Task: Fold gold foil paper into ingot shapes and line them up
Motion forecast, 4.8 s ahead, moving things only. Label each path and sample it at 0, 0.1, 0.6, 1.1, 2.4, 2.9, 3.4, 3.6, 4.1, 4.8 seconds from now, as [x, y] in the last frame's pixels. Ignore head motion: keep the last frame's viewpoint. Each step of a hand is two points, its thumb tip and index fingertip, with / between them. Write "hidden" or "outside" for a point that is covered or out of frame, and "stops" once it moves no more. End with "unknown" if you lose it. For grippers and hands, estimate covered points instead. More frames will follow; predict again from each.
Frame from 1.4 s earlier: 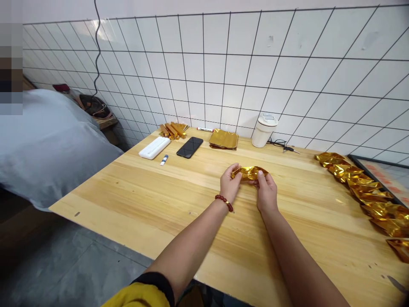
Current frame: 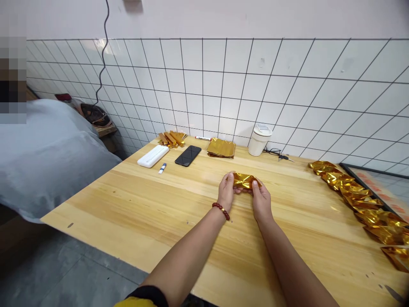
gold foil paper ingot: [243, 181] [246, 181] [248, 181] [247, 182] [252, 182] [250, 181] stops
left hand: [233, 172]/[236, 173] [234, 172]/[237, 173] [238, 174]/[239, 171] [238, 174]/[236, 169] [248, 182]/[245, 174] [242, 177]/[242, 172] [241, 176]/[240, 173] [239, 174]/[240, 171] [237, 174]/[241, 172] [236, 174]/[235, 167]
right hand: [254, 181]/[248, 177] [254, 181]/[249, 176] [256, 181]/[255, 174] [260, 181]/[257, 174] [264, 179]/[257, 179] [259, 180]/[257, 174] [257, 181]/[254, 178] [254, 181]/[252, 178] [258, 180]/[252, 182] [254, 181]/[251, 179]

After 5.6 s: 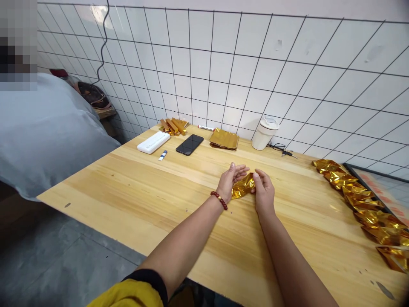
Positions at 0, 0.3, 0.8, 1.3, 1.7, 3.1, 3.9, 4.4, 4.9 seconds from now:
gold foil paper ingot: [244, 185] [249, 179] [252, 174] stops
left hand: [233, 161]/[246, 166] [231, 160]/[240, 163] [242, 168]/[243, 164] stops

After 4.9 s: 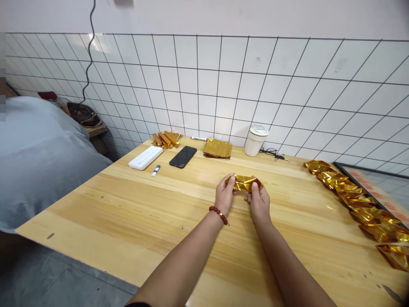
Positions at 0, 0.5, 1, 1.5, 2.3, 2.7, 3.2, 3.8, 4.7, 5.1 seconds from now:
left hand: [235, 175]/[236, 174] [241, 180]/[239, 175] [239, 180]/[236, 174] [239, 184]/[239, 177] [247, 186]/[243, 174] [233, 174]/[238, 179] [240, 177]/[235, 174] [242, 178]/[234, 174] [237, 175]/[236, 174] [242, 183]/[236, 171]
right hand: [254, 182]/[251, 178] [260, 180]/[255, 182] [258, 181]/[252, 181] [257, 180]/[253, 180] [267, 178]/[256, 187] [260, 179]/[252, 187] [262, 178]/[255, 192] [259, 178]/[254, 193] [259, 179]/[252, 189] [256, 180]/[251, 187]

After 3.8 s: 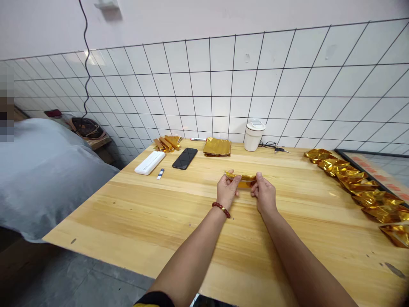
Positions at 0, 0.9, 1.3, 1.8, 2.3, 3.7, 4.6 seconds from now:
left hand: [241, 173]/[234, 170] [236, 171]/[236, 170] [242, 178]/[236, 167] [234, 172]/[233, 168] [233, 176]/[233, 168] [238, 181]/[239, 170] [237, 181]/[241, 174]
right hand: [258, 172]/[255, 186] [258, 172]/[253, 183] [255, 174]/[252, 181] [252, 180]/[252, 177] [253, 175]/[247, 172] stops

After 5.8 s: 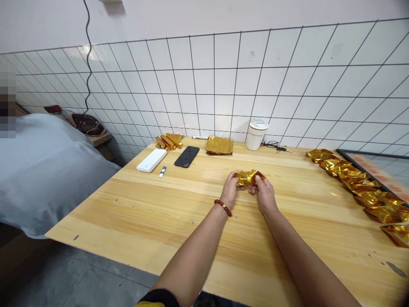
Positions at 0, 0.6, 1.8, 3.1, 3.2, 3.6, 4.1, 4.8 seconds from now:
gold foil paper ingot: [247, 178] [248, 178] [247, 177] [247, 176] [247, 177] [247, 176] [248, 176] [246, 169]
left hand: [239, 179]/[243, 172] [239, 178]/[242, 172] [239, 178]/[236, 168] [239, 179]/[239, 168] [239, 179]/[239, 168] [239, 179]/[238, 167] [237, 174]/[238, 167] [232, 169]/[232, 169]

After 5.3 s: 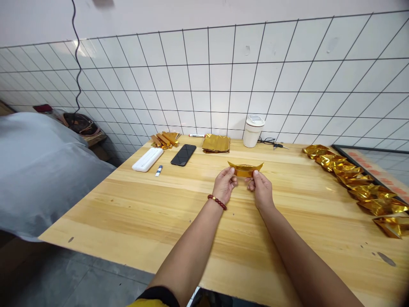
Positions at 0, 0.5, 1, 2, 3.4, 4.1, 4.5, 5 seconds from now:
gold foil paper ingot: [245, 171] [247, 167] [247, 169] [243, 172] outside outside stops
left hand: [236, 168]/[232, 170] [245, 176]/[240, 175] [239, 179]/[236, 168] [233, 169]/[232, 162] [244, 179]/[239, 168] [244, 180]/[240, 170] stops
right hand: [255, 170]/[249, 177] [254, 172]/[254, 173] [252, 172]/[253, 174] [252, 172]/[248, 170] outside [367, 241]/[374, 237] [249, 180]/[252, 175] [243, 179]/[243, 176]

